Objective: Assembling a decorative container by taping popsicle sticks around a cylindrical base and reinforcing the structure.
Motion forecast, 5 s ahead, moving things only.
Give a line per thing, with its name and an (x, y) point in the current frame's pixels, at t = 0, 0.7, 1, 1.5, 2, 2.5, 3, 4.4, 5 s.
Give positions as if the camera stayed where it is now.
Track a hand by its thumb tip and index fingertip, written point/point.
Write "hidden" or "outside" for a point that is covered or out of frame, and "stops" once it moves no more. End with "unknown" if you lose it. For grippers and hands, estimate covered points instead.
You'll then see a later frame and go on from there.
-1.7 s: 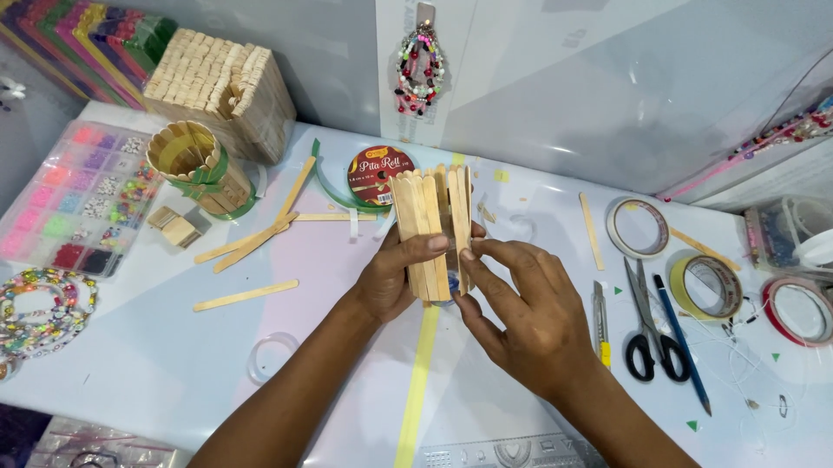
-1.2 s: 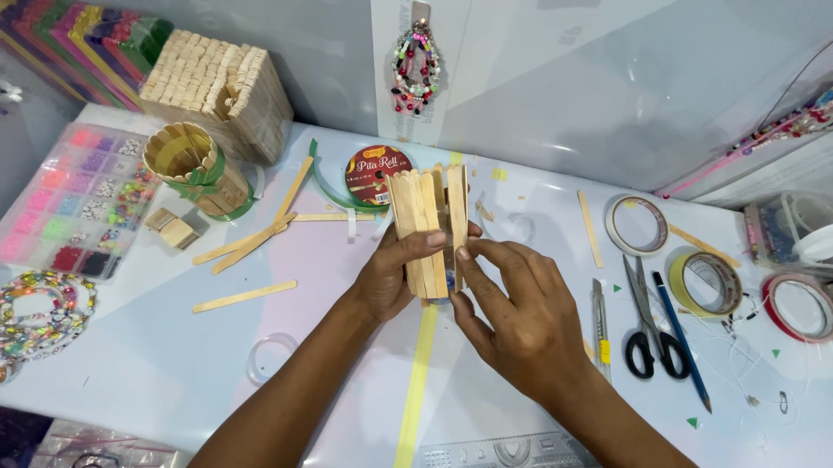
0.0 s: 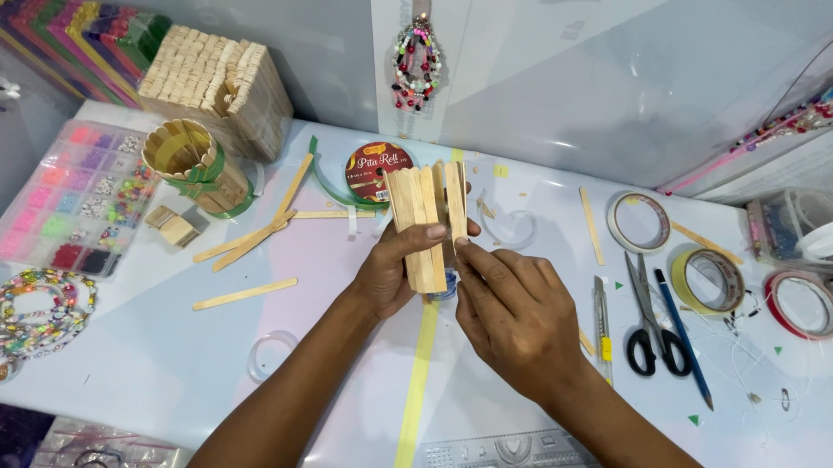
popsicle-stick-covered cylindrical container: (427, 229) (427, 229) (428, 226) (432, 227) (423, 221) (429, 221) (447, 240) (397, 196) (449, 232)
wooden popsicle stick: (586, 342) (586, 342) (586, 342) (586, 342) (586, 342) (559, 295) (541, 265) (515, 277) (530, 284)
left hand: (441, 229)/(469, 188) (442, 229)/(468, 193) (443, 228)/(462, 199) (457, 241)/(472, 216) (440, 234)/(451, 193) (442, 240)/(458, 199) (458, 250)/(480, 221) (405, 208)/(415, 160) (469, 246)/(476, 206)
right hand: (458, 277)/(459, 260) (463, 275)/(459, 259) (462, 273)/(463, 258) (466, 285)/(463, 257) (554, 263)/(554, 251) (565, 309)/(566, 310) (536, 234)/(523, 212) (516, 290)/(508, 281) (487, 297)/(507, 296)

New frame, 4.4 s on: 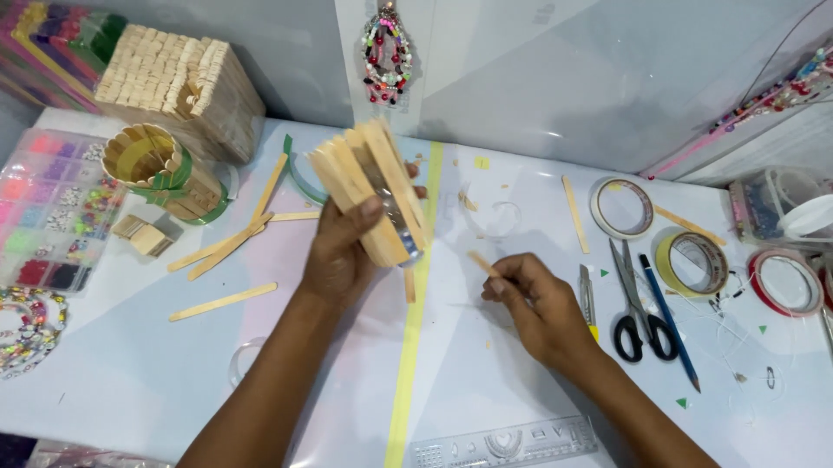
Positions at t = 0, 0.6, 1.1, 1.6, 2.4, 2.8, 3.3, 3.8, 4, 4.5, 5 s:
popsicle-stick-covered cylindrical container: (371, 195) (427, 229) (428, 233) (427, 231) (435, 236) (433, 236) (364, 187) (326, 174) (335, 174) (337, 177) (351, 185)
wooden popsicle stick: (495, 273) (505, 282) (498, 294) (506, 277) (473, 239) (466, 242) (487, 224) (453, 249) (446, 239) (446, 239) hidden
wooden popsicle stick: (410, 282) (410, 282) (410, 282) (410, 282) (410, 282) (410, 282) (410, 282) (410, 282) (410, 282) (410, 272) (438, 250)
left hand: (378, 207)/(389, 156) (446, 244)/(454, 201) (445, 247)/(457, 206) (444, 247)/(455, 205) (455, 251)/(461, 214) (455, 257)/(463, 209) (377, 203)/(387, 158) (337, 188)/(345, 141) (347, 190)/(353, 139) (354, 190)/(347, 135) (370, 202)/(367, 146)
right hand: (500, 285)/(492, 276) (468, 294)/(488, 293) (469, 294)/(478, 273) (476, 299)/(483, 264) (489, 276)/(484, 274) (480, 283)/(478, 276) (493, 269)/(490, 259) (468, 279)/(475, 271) (410, 288)/(436, 270) (449, 302)/(454, 297) (476, 285)/(472, 279)

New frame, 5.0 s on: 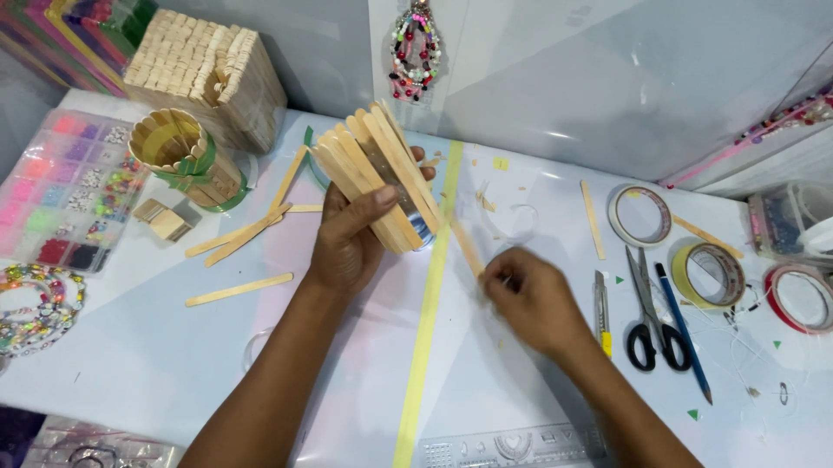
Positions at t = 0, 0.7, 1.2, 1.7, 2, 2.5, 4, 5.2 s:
popsicle-stick-covered cylindrical container: (377, 178) (406, 196) (407, 197) (405, 196) (406, 197) (406, 196) (402, 198) (421, 213)
wooden popsicle stick: (466, 247) (443, 210) (434, 198) (426, 201) (424, 201) (422, 200) hidden hidden
left hand: (396, 196)/(394, 140) (428, 219)/(426, 157) (430, 219)/(428, 161) (431, 211)/(429, 160) (432, 211)/(428, 162) (432, 212)/(428, 163) (436, 217)/(425, 160) (451, 240)/(454, 182)
right hand: (492, 284)/(488, 279) (476, 248)/(473, 244) (466, 250)/(462, 248) (464, 247)/(457, 246) (461, 247)/(455, 246) (459, 247)/(453, 245) (473, 237)/(473, 239) (446, 239)/(464, 203)

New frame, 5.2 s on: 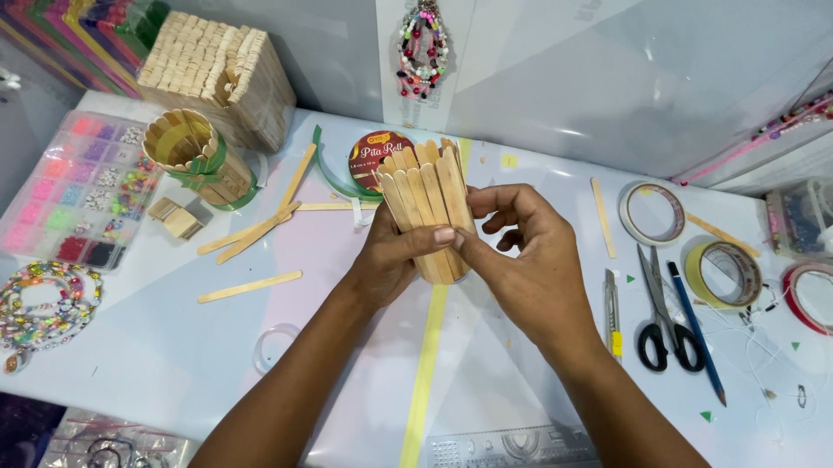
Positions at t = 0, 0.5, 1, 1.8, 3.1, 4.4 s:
popsicle-stick-covered cylindrical container: (427, 212) (432, 230) (416, 205) (430, 215) (437, 219) (445, 222)
wooden popsicle stick: (482, 274) (482, 274) (480, 259) (455, 224) (510, 275) hidden
left hand: (457, 239)/(461, 181) (429, 248)/(468, 204) (419, 224)/(445, 163) (438, 247)/(456, 178) (449, 249)/(467, 185) (477, 272)/(472, 173)
right hand: (452, 238)/(470, 202) (503, 206)/(508, 188) (487, 277)/(496, 273) (465, 254)/(467, 242) (513, 253)/(520, 238) (471, 259)/(496, 193)

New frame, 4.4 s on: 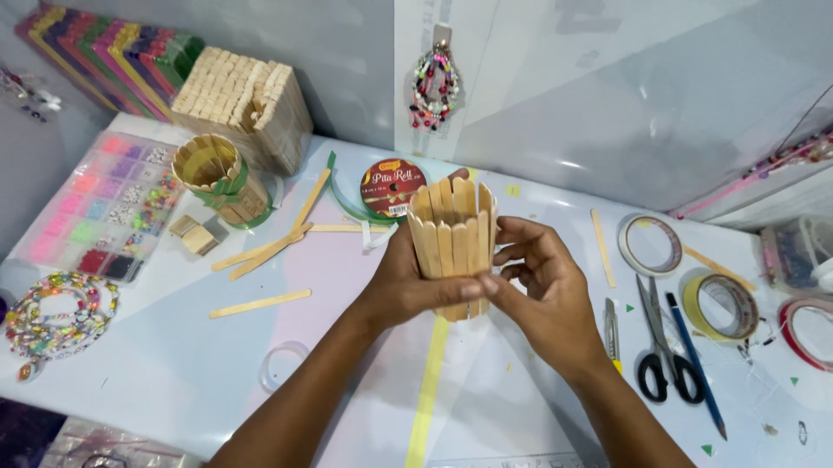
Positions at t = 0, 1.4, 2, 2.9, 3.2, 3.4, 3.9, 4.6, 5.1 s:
popsicle-stick-covered cylindrical container: (454, 247) (526, 345) (506, 302) (485, 293) (485, 299) (485, 299) (488, 309) (490, 310) (499, 309)
left hand: (484, 295)/(480, 202) (558, 385)/(551, 254) (547, 354)/(513, 213) (524, 301)/(500, 211) (524, 299)/(503, 225) (526, 299)/(503, 227) (527, 322)/(513, 241) (527, 326)/(514, 239) (533, 339)/(506, 227)
right hand: (478, 282)/(502, 221) (486, 354)/(491, 279) (488, 356)/(524, 256) (508, 320)/(515, 241) (530, 288)/(510, 239) (527, 286)/(509, 243) (536, 284)/(516, 250) (538, 288)/(515, 251) (562, 281)/(551, 236)

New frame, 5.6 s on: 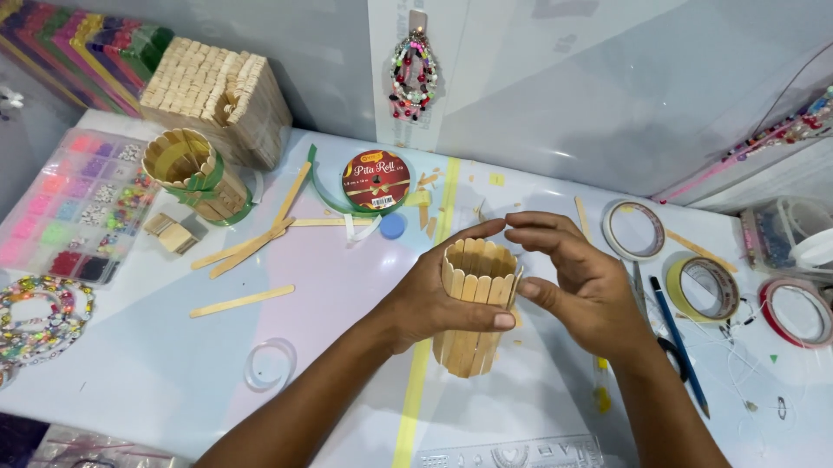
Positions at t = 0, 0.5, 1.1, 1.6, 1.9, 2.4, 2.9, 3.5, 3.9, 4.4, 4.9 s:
popsicle-stick-covered cylindrical container: (475, 306) (473, 312) (468, 308) (436, 266) (435, 262) (446, 280) (455, 311) (457, 327) (457, 311) stops
white tape roll: (634, 229) (634, 229) (634, 229) (629, 226) (610, 225) (586, 249) (537, 331) (522, 345) (551, 373) (524, 370) (528, 366)
left hand: (508, 328)/(500, 224) (503, 341)/(511, 235) (494, 341)/(500, 233) (457, 258)/(452, 185) (455, 252)/(448, 183) (472, 273)/(464, 196) (490, 310)/(496, 230) (494, 336)/(509, 253) (484, 305)/(501, 235) (493, 306)/(497, 238) (494, 293)/(490, 229)
right hand: (518, 284)/(511, 234) (519, 278)/(499, 273) (544, 255)/(521, 239) (612, 251)/(613, 251) (601, 248)/(600, 248) (572, 265)/(579, 265) (528, 306)/(523, 271) (517, 318)/(506, 301) (515, 337)/(535, 347) (485, 331)/(512, 348) (493, 327)/(515, 344)

